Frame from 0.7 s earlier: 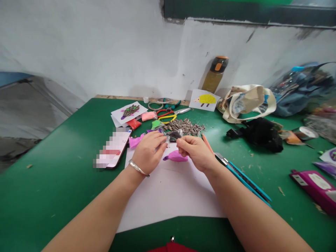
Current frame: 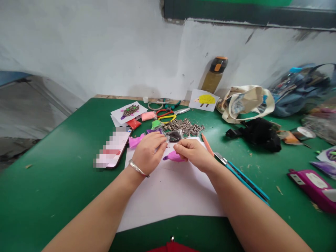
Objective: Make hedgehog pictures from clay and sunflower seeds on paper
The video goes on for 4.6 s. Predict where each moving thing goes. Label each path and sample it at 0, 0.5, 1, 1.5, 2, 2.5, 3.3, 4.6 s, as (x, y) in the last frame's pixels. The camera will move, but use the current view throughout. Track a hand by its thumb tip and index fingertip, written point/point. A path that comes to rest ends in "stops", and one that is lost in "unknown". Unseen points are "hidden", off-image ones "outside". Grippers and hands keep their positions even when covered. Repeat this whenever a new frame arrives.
small brown clay piece: hidden hidden (179, 151) (180, 152) (180, 162) (179, 163) (179, 164) hidden
left hand: (167, 143)/(170, 141) (167, 144)/(170, 143) (178, 155)/(182, 154) (177, 153)/(179, 157) (175, 155)/(177, 157) (173, 159)/(174, 162) (173, 161)/(173, 166) (173, 164)/(174, 167)
right hand: (175, 148)/(181, 157) (180, 157)/(177, 160) (179, 154)/(180, 150) (184, 152)/(182, 153) (184, 160)/(177, 163) (183, 158)/(179, 161) (186, 163)/(180, 165) (187, 166)/(181, 172)

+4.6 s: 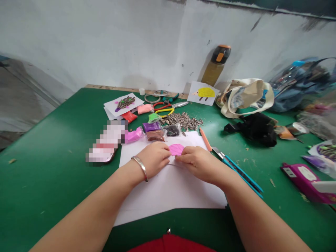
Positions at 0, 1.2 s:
right hand: (184, 160)/(178, 166) (181, 156)/(175, 160)

